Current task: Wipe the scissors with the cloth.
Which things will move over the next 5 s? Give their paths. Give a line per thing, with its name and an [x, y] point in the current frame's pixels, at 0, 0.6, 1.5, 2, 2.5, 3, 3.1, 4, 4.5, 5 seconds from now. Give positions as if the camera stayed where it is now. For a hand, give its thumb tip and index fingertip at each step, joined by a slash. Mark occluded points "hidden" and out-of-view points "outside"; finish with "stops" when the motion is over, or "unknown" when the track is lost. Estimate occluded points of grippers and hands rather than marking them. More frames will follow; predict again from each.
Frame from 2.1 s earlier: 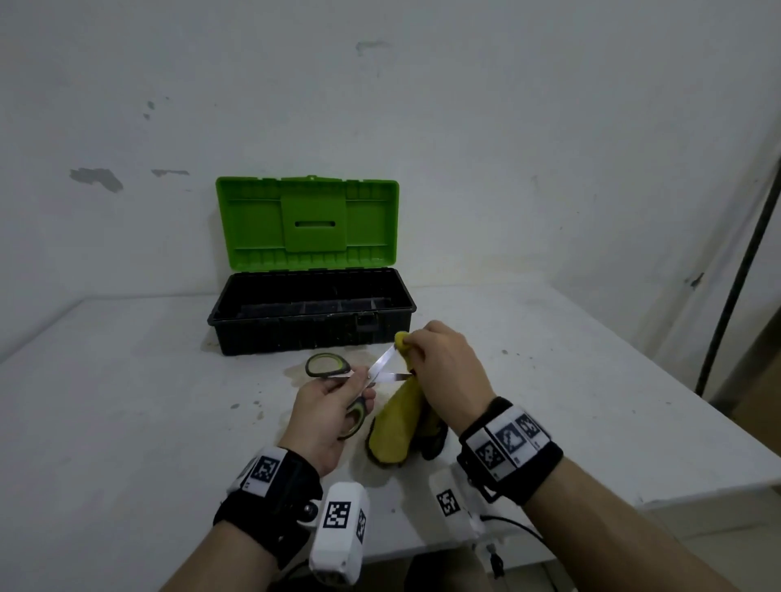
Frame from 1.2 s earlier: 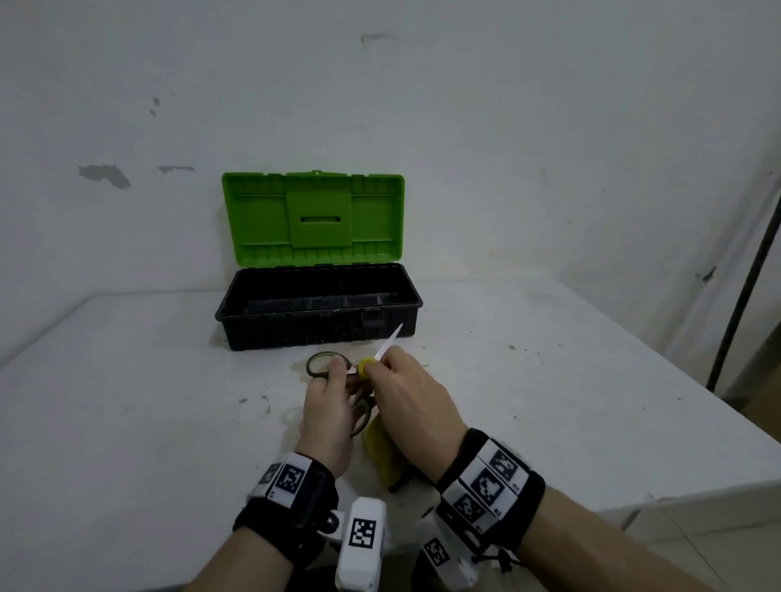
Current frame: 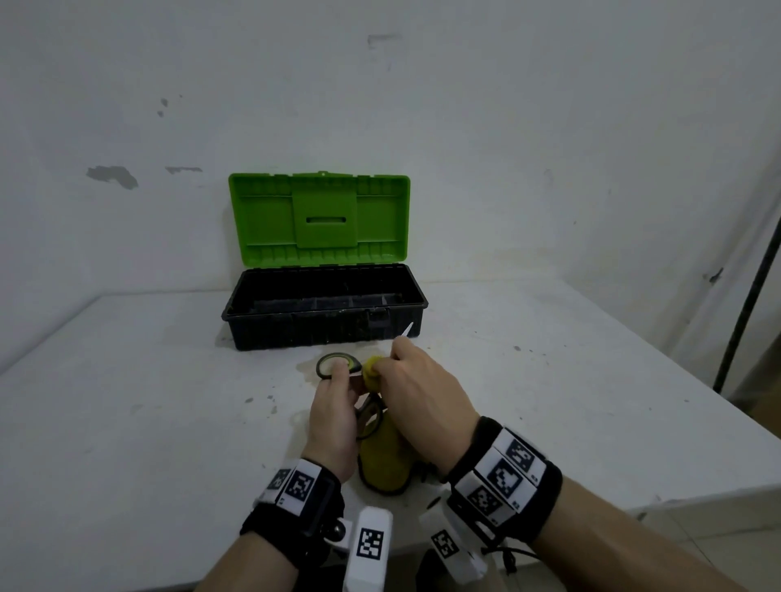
scissors with green and black handles: [364, 380] [368, 380] [368, 374] [376, 371] [373, 365] [371, 378] [373, 378] [373, 365] [394, 385] [396, 391]
yellow cloth with black trim: [386, 449] [390, 445] [400, 445] [407, 433] [406, 430] [405, 436] [403, 436] [443, 409] [436, 430] [443, 419]
left hand: [339, 360]/[368, 369] [345, 355]/[370, 372] [349, 351]/[382, 372] [347, 355]/[373, 371] [345, 352]/[374, 363] [356, 352]/[382, 368] [366, 357]/[388, 373] [368, 377]/[375, 365] [387, 386]/[391, 382] [393, 389]/[393, 382]
right hand: [380, 371]/[378, 380] [385, 373]/[381, 380] [380, 395]/[377, 398] [395, 398]/[387, 391] [404, 388]/[397, 383] [393, 381]/[390, 378] [393, 383]/[390, 382] [439, 345]/[431, 346] [420, 376]/[416, 370] [435, 349]/[437, 367]

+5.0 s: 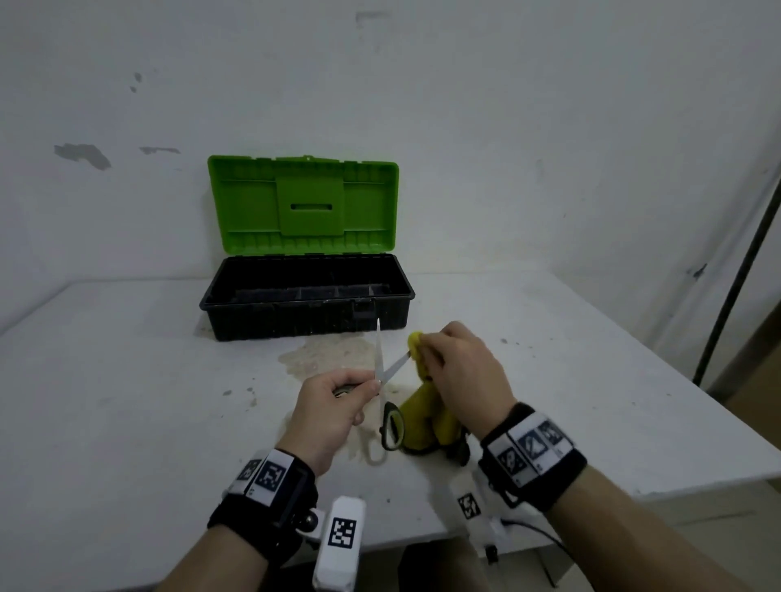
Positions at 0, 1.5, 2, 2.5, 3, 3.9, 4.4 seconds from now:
scissors with green and black handles: [379, 383] [366, 377] [369, 379] [373, 374] [372, 386] [380, 380] [359, 383]
yellow cloth with black trim: [426, 413] [417, 400] [418, 403] [379, 377] [430, 406] [423, 420] [409, 415]
left hand: [376, 381]/[376, 374] [362, 379]/[363, 375] [363, 378]/[368, 375] [367, 382]/[369, 375] [367, 394]/[369, 386] [368, 382]/[367, 367] [359, 375]/[356, 373]
right hand: [420, 341]/[422, 359] [402, 334]/[402, 342] [400, 338]/[402, 351] [382, 382]/[383, 379] [415, 340]/[415, 352] [403, 356]/[404, 365] [387, 364]/[385, 367]

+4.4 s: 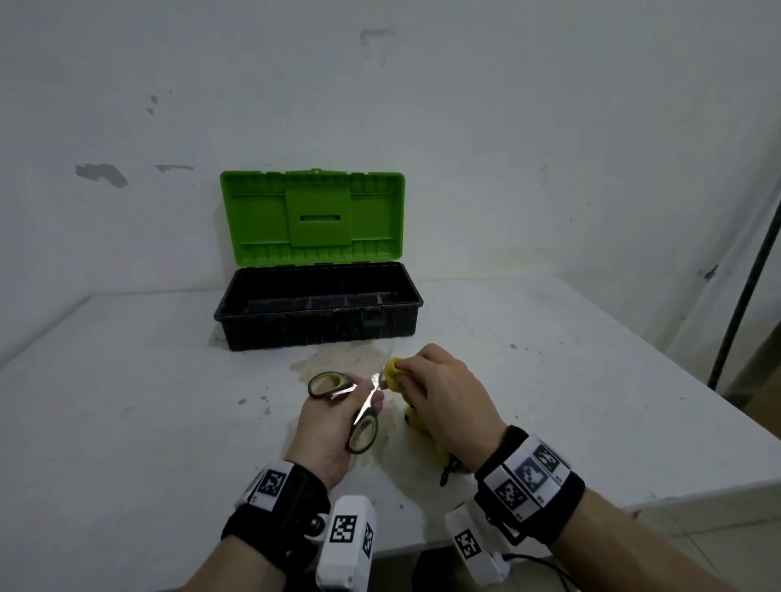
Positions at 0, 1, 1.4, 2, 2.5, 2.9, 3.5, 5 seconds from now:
scissors with green and black handles: [370, 391] [369, 389] [373, 395] [370, 393] [381, 384] [384, 384] [390, 386] [388, 389]
yellow cloth with black trim: [420, 421] [428, 414] [428, 426] [377, 394] [367, 400] [377, 386] [423, 452] [424, 454]
left hand: [370, 383]/[367, 380] [367, 383]/[370, 376] [369, 388]/[369, 383] [350, 378]/[380, 384] [352, 376]/[384, 372] stops
right hand: [397, 371]/[395, 374] [427, 338]/[428, 353] [418, 348]/[416, 361] [375, 397]/[380, 399] [371, 397]/[375, 401] [379, 386]/[386, 399] [401, 374]/[410, 391] [399, 391]/[403, 397]

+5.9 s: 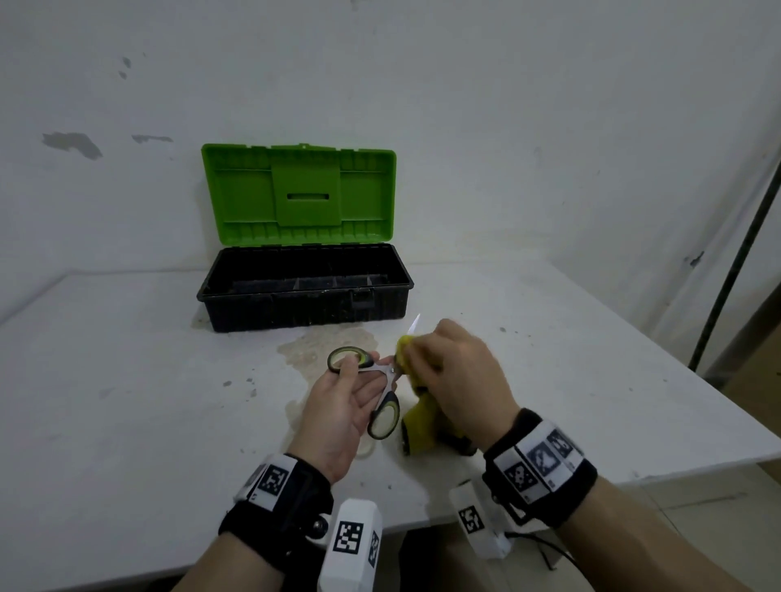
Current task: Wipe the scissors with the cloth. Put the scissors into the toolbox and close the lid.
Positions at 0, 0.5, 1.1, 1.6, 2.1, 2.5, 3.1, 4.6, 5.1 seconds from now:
scissors with green and black handles: [389, 371] [393, 365] [363, 345] [369, 325] [382, 308] [344, 297] [290, 259] hidden hidden
yellow cloth with black trim: [423, 421] [419, 440] [464, 403] [457, 372] stops
left hand: [348, 355]/[377, 353] [352, 354]/[383, 351] [319, 341]/[349, 338] [323, 327]/[354, 318] [339, 325]/[348, 323] [331, 332]/[333, 330] [282, 298]/[282, 298] [206, 274]/[221, 273] [207, 222]/[203, 220]
right hand: [407, 346]/[417, 362] [393, 374]/[402, 384] [456, 328]/[460, 343] [387, 345]/[386, 353] [392, 333]/[391, 345] [348, 319]/[345, 330] [282, 281]/[301, 301] [241, 282]/[261, 287] [369, 231]/[380, 249]

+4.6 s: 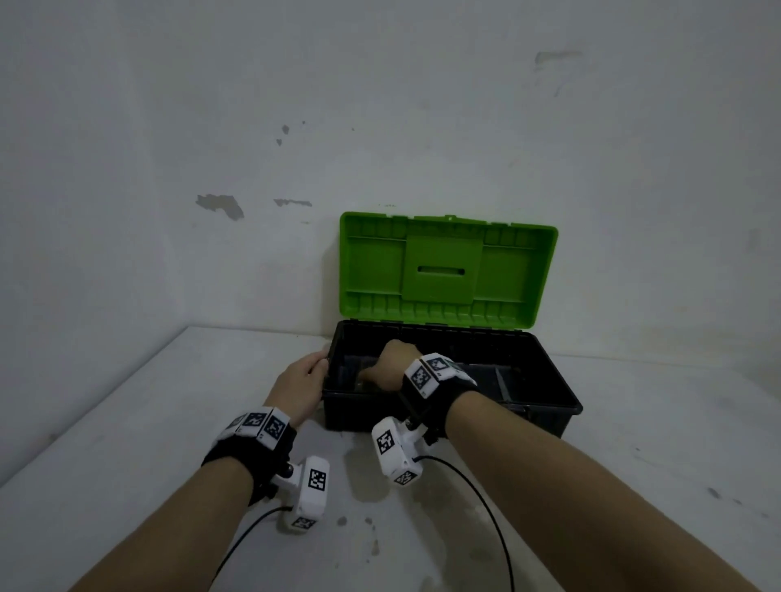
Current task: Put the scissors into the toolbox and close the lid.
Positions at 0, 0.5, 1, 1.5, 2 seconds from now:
green toolbox lid: [444, 271] [444, 271] [444, 271] [455, 301] [451, 360]
left hand: [326, 359]/[340, 356] [337, 302]/[330, 295] [350, 206]/[339, 219] [338, 282]/[327, 286] [335, 379]/[320, 361]
right hand: [362, 372]/[381, 379] [526, 331]/[538, 354] [549, 231]/[545, 248] [583, 289]/[568, 301] [561, 398]/[568, 381]

